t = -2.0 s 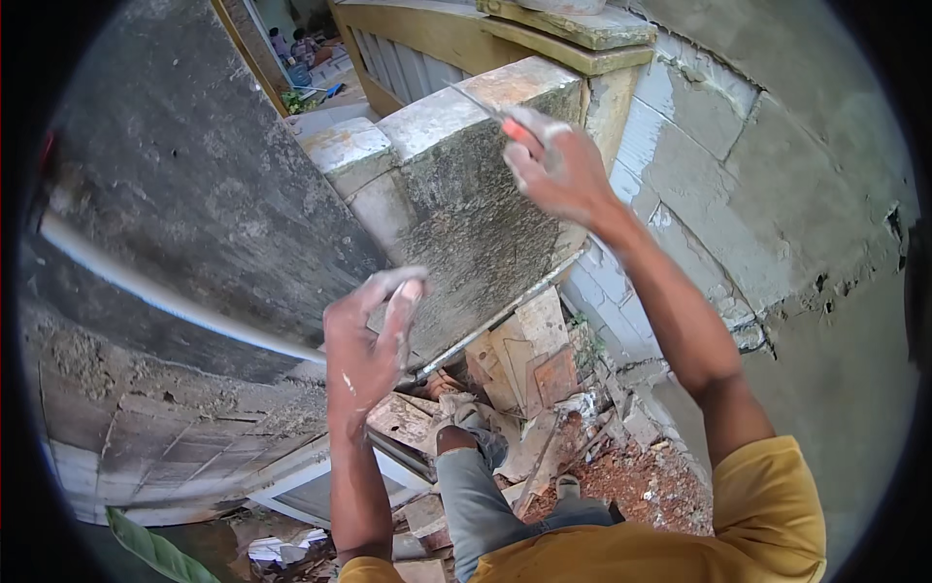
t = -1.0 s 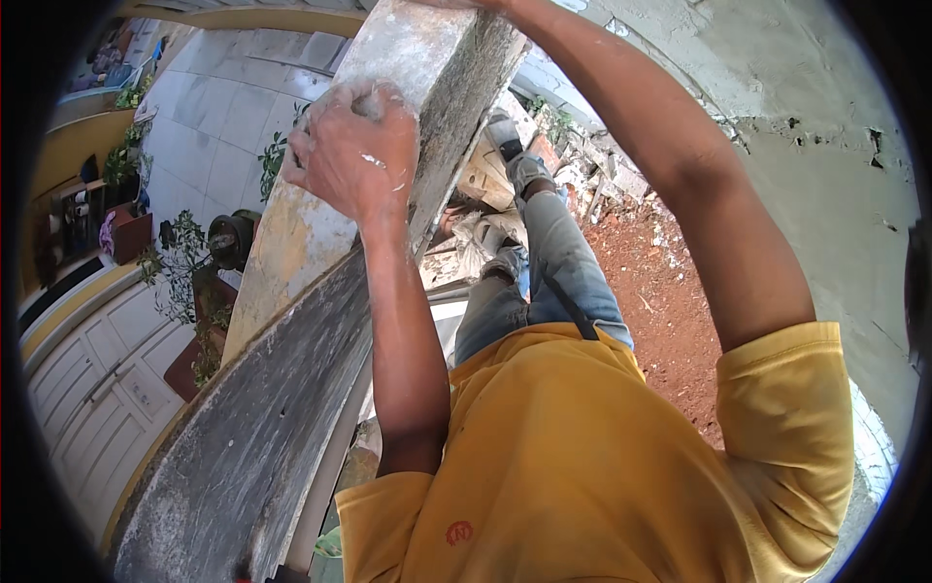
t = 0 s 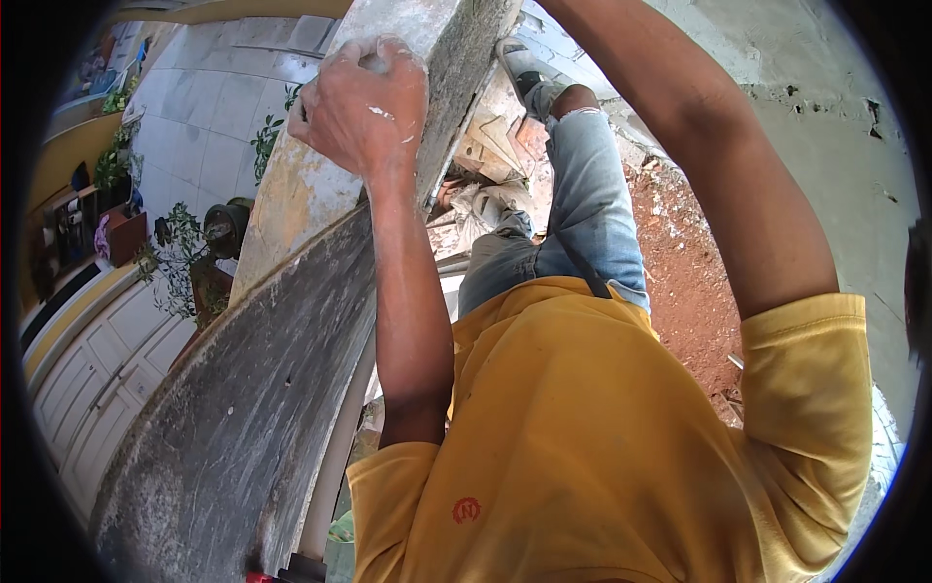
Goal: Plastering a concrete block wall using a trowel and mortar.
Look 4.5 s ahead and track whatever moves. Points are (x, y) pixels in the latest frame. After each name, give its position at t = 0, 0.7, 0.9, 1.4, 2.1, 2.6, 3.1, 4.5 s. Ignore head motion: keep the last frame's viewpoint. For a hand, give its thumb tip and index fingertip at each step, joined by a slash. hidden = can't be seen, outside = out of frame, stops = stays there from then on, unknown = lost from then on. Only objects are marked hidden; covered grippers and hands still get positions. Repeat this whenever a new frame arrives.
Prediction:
red-handled shears: hidden outside outside outside outside outside (228, 369) (182, 375)
left hand: (392, 45)/(373, 46) (390, 53)/(372, 52) (405, 9)/outside outside outside outside outside outside
right hand: outside outside outside outside outside outside (259, 319)/(234, 329) unknown

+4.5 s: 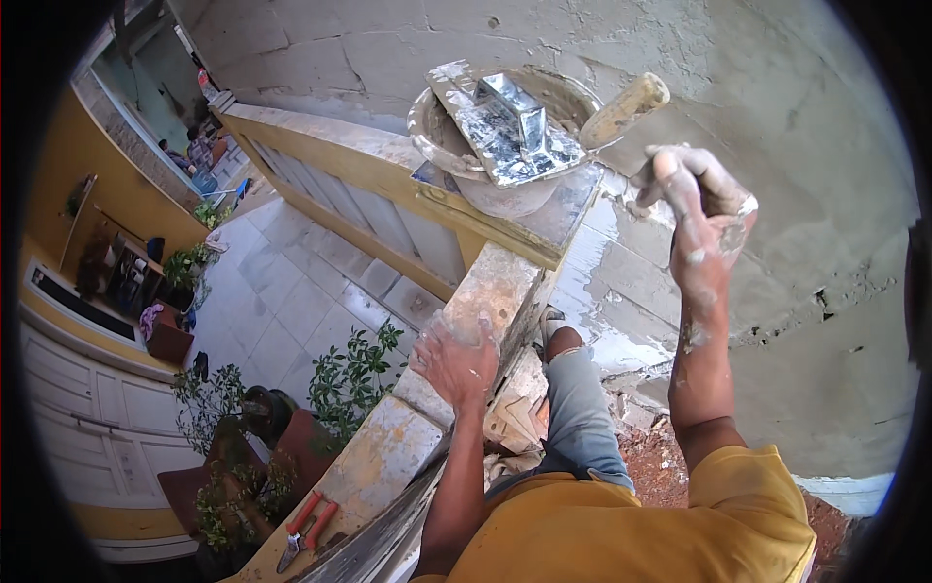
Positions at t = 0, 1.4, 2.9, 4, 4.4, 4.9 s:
mortar bucket: (504, 157) (504, 157) (504, 157) (494, 156) (483, 152) (480, 153)
flat metal plastering trowel: (502, 120) (496, 96) (500, 94) (493, 94) (480, 90) (474, 96)
wooden-handled trowel: (620, 112) (620, 112) (620, 112) (609, 95) (590, 88) (560, 90)
right hand: (662, 152)/(648, 153) (508, 83)/(490, 62) (678, 68)/(650, 84) (562, 132)/(562, 134) (543, 125)/(547, 121) (571, 160)/(580, 156)

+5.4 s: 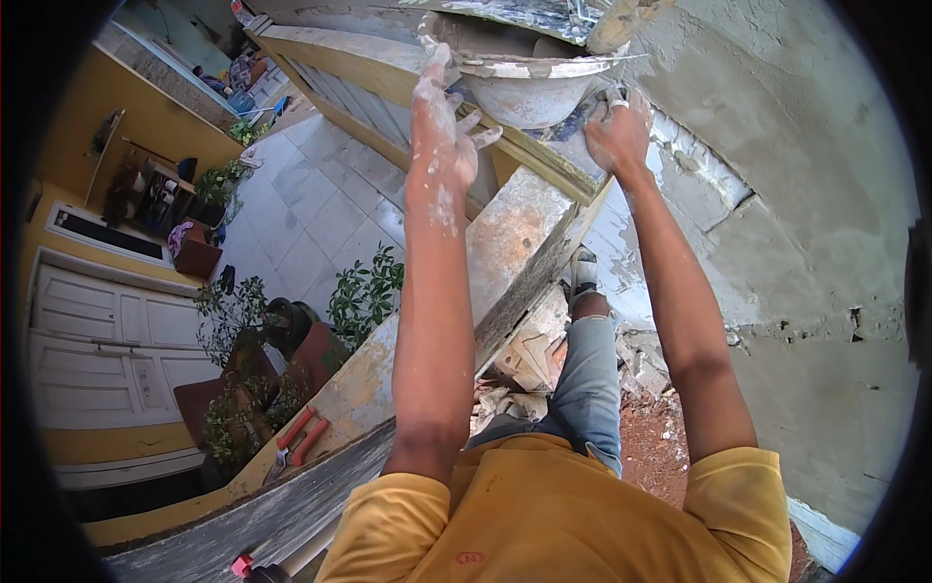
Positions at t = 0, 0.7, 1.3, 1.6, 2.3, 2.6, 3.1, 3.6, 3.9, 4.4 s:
mortar bucket: (524, 73) (524, 77) (417, 58) (386, 56) (419, 57) (417, 55) (424, 45) stops
flat metal plastering trowel: (524, 15) (538, 33) (388, 20) (348, 28) (389, 28) (387, 31) (401, 27) (395, 26) stops
wooden-handled trowel: (620, 23) (597, 38) (465, 1) outside (453, 10) (445, 17) (428, 29) (424, 28) (424, 26) (410, 34)
left hand: (437, 48)/(437, 75) (453, 48)/(475, 47) (344, 47)/(379, 42) (328, 47)/(350, 34) (381, 58)/(393, 52) (376, 68)/(387, 66) (372, 47)/(390, 52) (349, 49)/(376, 54) (370, 49)/(389, 49) (369, 53)/(382, 51)
right hand: (593, 112)/(606, 99) (596, 117)/(611, 90) (598, 111)/(612, 89) (596, 114)/(613, 86) (608, 111)/(614, 100) stops

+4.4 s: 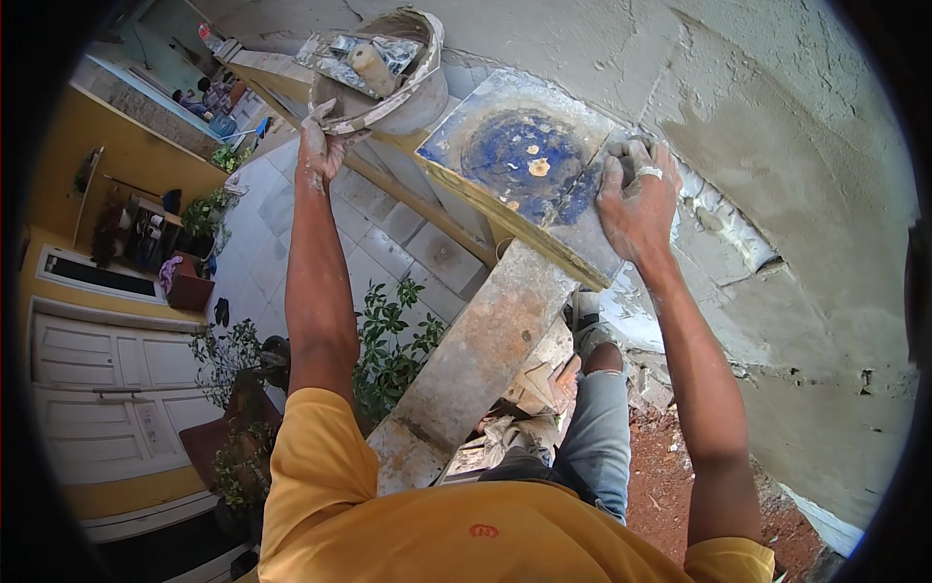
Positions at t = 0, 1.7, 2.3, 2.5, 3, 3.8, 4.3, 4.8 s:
flat metal plastering trowel: (349, 61) hidden (380, 70) stops
left hand: (327, 96)/(343, 90) (432, 367)/(397, 352) (398, 443)/(384, 444) (402, 428)/(389, 437) (418, 440)/(405, 449) (422, 442)/(411, 456) (431, 443)/(414, 454) (393, 460)/(370, 467)
right hand: (615, 165)/(620, 147) (576, 128)/(575, 88) (588, 177)/(572, 120) (583, 186)/(566, 131) (602, 192)/(584, 132) (619, 203)/(601, 142) (617, 201)/(596, 140) (604, 195)/(591, 135)

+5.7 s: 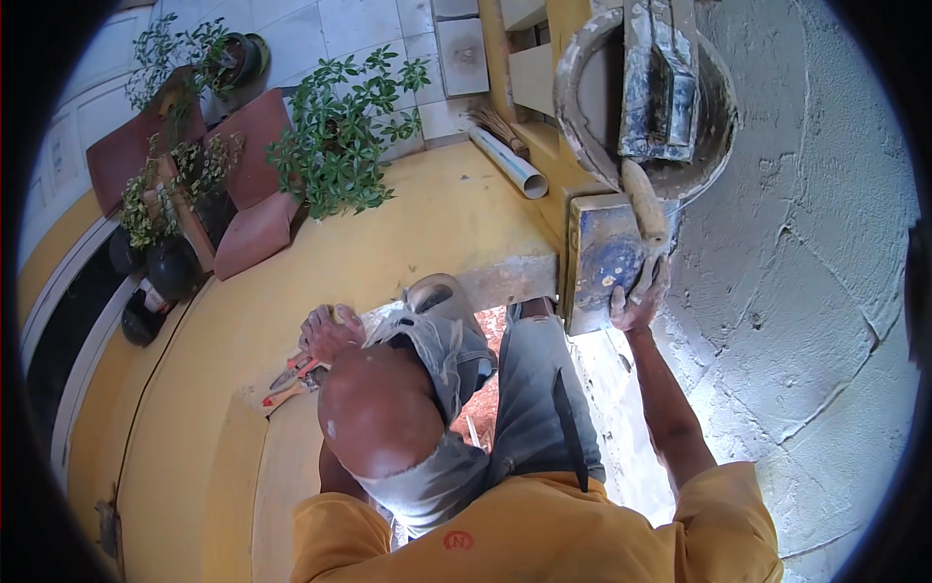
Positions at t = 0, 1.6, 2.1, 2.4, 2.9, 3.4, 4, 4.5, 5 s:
right hand: (617, 283)/(653, 252) (613, 279)/(648, 259) (626, 292)/(658, 272) (635, 283)/(663, 260) (665, 319)/(655, 305) (808, 363)/(822, 343) (826, 351)/(840, 338) (795, 343)/(833, 332) (836, 466)/(863, 468)

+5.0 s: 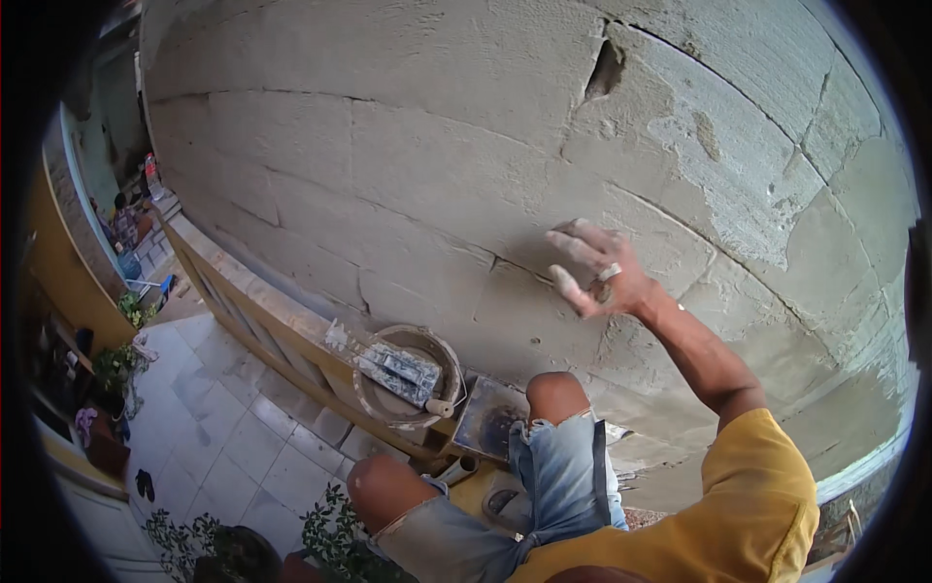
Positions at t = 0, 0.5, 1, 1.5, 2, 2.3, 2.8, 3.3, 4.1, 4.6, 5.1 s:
flat metal plastering trowel: (393, 367) (393, 367) (393, 367) (393, 367) (393, 367) (393, 367) (393, 367) (393, 367) (391, 364) (333, 370) (294, 382)
left hand: (399, 564)/(401, 577) outside outside outside (227, 481)/(261, 473) (317, 372)/(341, 342) (537, 183)/(469, 158) (538, 237)/(458, 200) (403, 353)/(385, 372) (325, 363)/(327, 361) (323, 391)/(325, 383)
right hand: (566, 269)/(558, 236) (628, 200)/(617, 178) (624, 195)/(612, 177) (560, 235)/(554, 229) (486, 352)/(494, 356) (476, 350)/(480, 349) (499, 370)/(492, 357) (490, 372)/(492, 356) (453, 402)/(461, 394) (442, 414)/(447, 398) (468, 381)/(474, 383)

